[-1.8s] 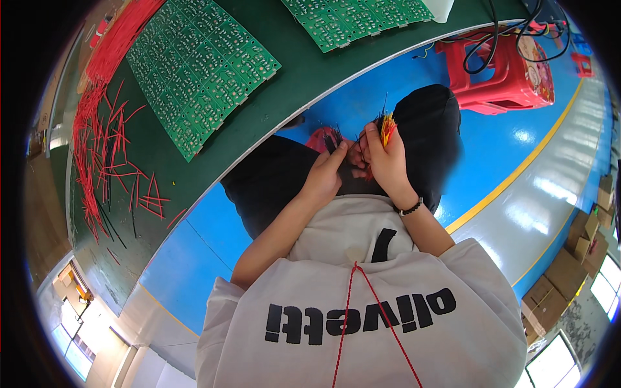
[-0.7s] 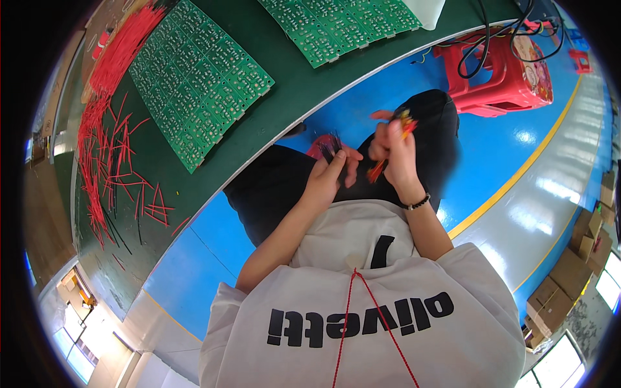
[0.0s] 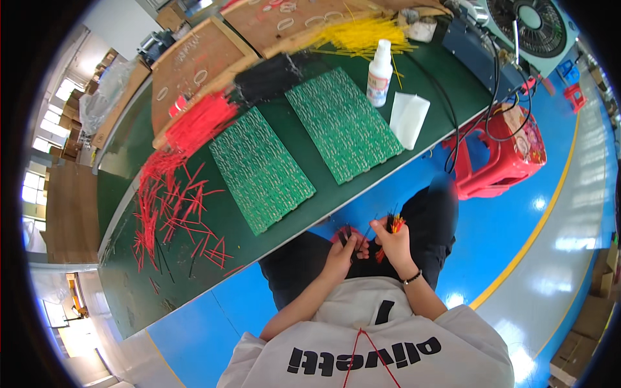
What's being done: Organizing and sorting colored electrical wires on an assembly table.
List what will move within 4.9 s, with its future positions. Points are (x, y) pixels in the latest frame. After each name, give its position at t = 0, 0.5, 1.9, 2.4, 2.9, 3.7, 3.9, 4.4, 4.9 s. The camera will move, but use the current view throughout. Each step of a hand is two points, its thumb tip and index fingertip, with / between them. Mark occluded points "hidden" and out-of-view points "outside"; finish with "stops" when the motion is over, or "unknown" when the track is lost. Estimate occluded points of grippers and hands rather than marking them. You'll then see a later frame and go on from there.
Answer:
bundle of yellow, red and black wires: (389, 236) (389, 231) (336, 271) (332, 270) (334, 275) (337, 268) (342, 258) (335, 260) (350, 265)
left hand: (353, 234)/(361, 240) (349, 234)/(357, 240) (344, 293)/(341, 282) (303, 271)/(319, 266) (315, 259)/(324, 262) (315, 257)/(327, 252) (314, 261)/(329, 255) (312, 260)/(325, 251) (300, 263)/(316, 258)
right hand: (371, 223)/(374, 230) (374, 219)/(375, 224) (311, 286)/(326, 284) (304, 288)/(314, 282) (305, 294)/(309, 286) (309, 279)/(316, 280) (313, 265)/(321, 271) (307, 267)/(315, 270) (319, 269)/(330, 276)

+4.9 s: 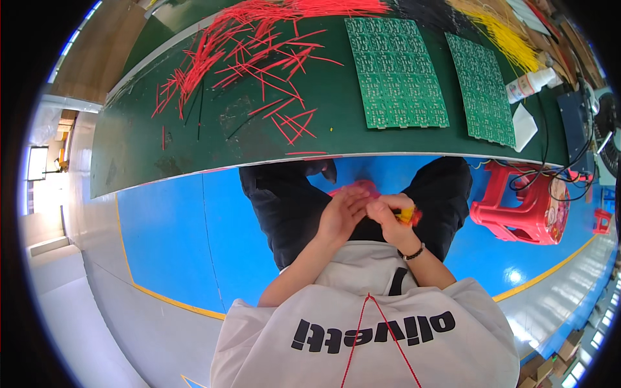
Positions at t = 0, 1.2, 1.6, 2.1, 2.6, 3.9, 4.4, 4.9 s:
bundle of yellow, red and black wires: (406, 215) (383, 185) (380, 182) (382, 184) (372, 193) (352, 205) stops
single red wire: (303, 128) (303, 128) (308, 122) (256, 86) (323, 215) hidden hidden hidden
left hand: (344, 188)/(362, 191) (269, 113)/(269, 102) (291, 123)/(289, 107) (264, 94)/(266, 91) (317, 218)/(322, 215) (308, 212)/(288, 165) (252, 150)/(255, 132) (271, 107)/(270, 103)
right hand: (374, 203)/(378, 216) (368, 179)/(369, 171) (366, 179)/(368, 170) (366, 183)/(366, 177) (329, 212)/(327, 204) (337, 188)/(335, 194) (342, 191)/(351, 202) (335, 193)/(346, 204)

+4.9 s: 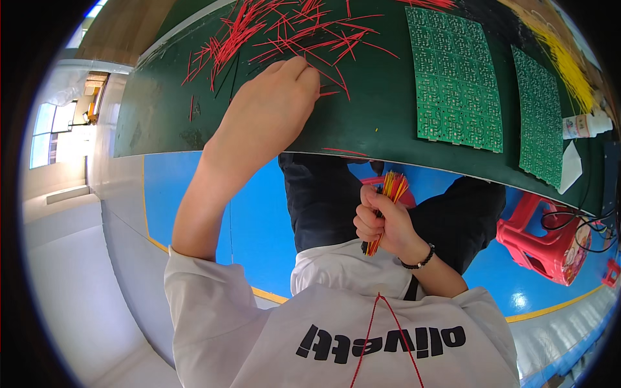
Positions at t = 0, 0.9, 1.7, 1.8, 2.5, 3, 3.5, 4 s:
bundle of yellow, red and black wires: (384, 210) (386, 192) (364, 216) (365, 215) (374, 204) stops
left hand: (311, 91)/(311, 86) (361, 218)/(358, 208) (223, 58)/(222, 41) (232, 38)/(231, 17) outside outside outside outside
right hand: (368, 193)/(377, 207) (369, 185)/(363, 195) (349, 204)/(336, 198) (350, 204)/(336, 196) (357, 192)/(350, 193) (357, 190)/(349, 194) unknown

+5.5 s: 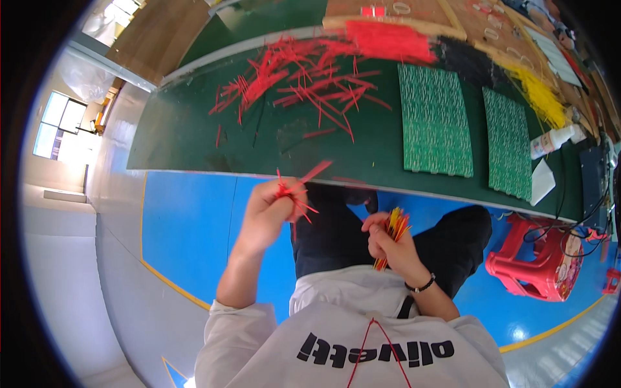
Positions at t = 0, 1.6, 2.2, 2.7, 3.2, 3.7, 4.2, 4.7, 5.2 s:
bundle of yellow, red and black wires: (391, 238) (399, 242) (398, 247) (378, 268) (384, 267) (398, 246) (401, 239) (392, 236) (402, 238)
handful of red wires: (288, 193) (346, 229) (349, 229) (350, 228) (348, 226) (348, 227) (347, 229) (354, 238) (341, 234)
left hand: (289, 203)/(297, 205) (352, 246)/(353, 245) (353, 241)/(357, 241) (355, 233)/(360, 233) (354, 231)/(361, 231) (356, 233)/(361, 234) (358, 229)/(364, 232) (363, 236)/(367, 232) (354, 231)/(362, 232)
right hand: (372, 227)/(367, 229) (390, 232)/(390, 231) (368, 251)/(371, 244) (355, 258)/(360, 245) (359, 254)/(364, 246) (374, 242)/(375, 237) (389, 229)/(387, 227) (371, 234)/(374, 231) (395, 222)/(391, 225)

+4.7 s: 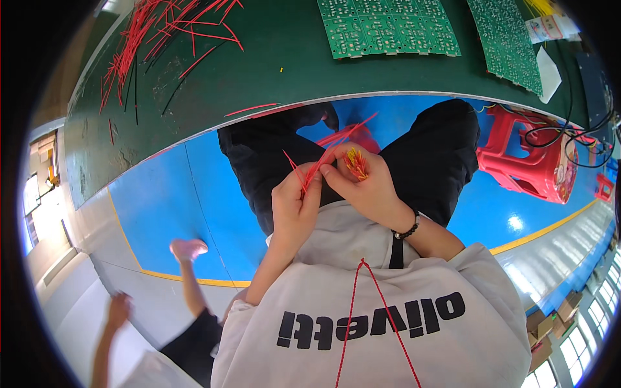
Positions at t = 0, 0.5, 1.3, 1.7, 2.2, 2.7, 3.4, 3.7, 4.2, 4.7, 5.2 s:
bundle of yellow, red and black wires: (356, 165) (370, 165) (369, 166) (377, 163) (392, 158) (391, 142) (455, 156) (443, 183) (433, 192) (440, 196) (467, 186)
handful of red wires: (308, 178) (290, 179) (228, 191) (125, 48) (130, 51) (130, 51) hidden hidden hidden hidden hidden
short red wire piece: hidden hidden hidden hidden hidden hidden hidden (414, 101) (414, 101) (410, 98) (421, 121)
left hand: (317, 174)/(322, 167) (303, 171)/(315, 168) (220, 180)/(224, 171) (122, 55)/(119, 27) (290, 191)/(291, 184) (108, 65)/(107, 45) (339, 133)/(338, 132) (335, 114)/(333, 113) (334, 109)/(334, 107) (382, 86)/(379, 83) (384, 110)/(376, 111)
right hand: (326, 171)/(329, 164) (355, 146)/(350, 151) (335, 166)/(333, 167) (355, 144)/(355, 157) (375, 131)/(378, 148) (378, 121)/(378, 135) (447, 152)/(447, 158) (444, 189)/(449, 188) (429, 194)/(440, 193) (437, 198)/(443, 197) (467, 186)/(467, 184)

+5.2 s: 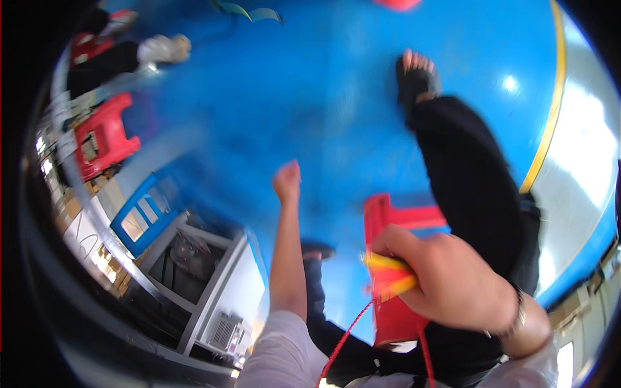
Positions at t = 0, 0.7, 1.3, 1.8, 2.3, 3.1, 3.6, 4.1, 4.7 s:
bundle of yellow, red and black wires: (393, 275) (409, 376) outside outside outside outside outside outside outside
left hand: (295, 160)/(296, 167) outside outside outside outside outside outside outside outside
right hand: (393, 272)/(396, 254) (384, 381)/(383, 378) outside outside outside outside outside outside outside

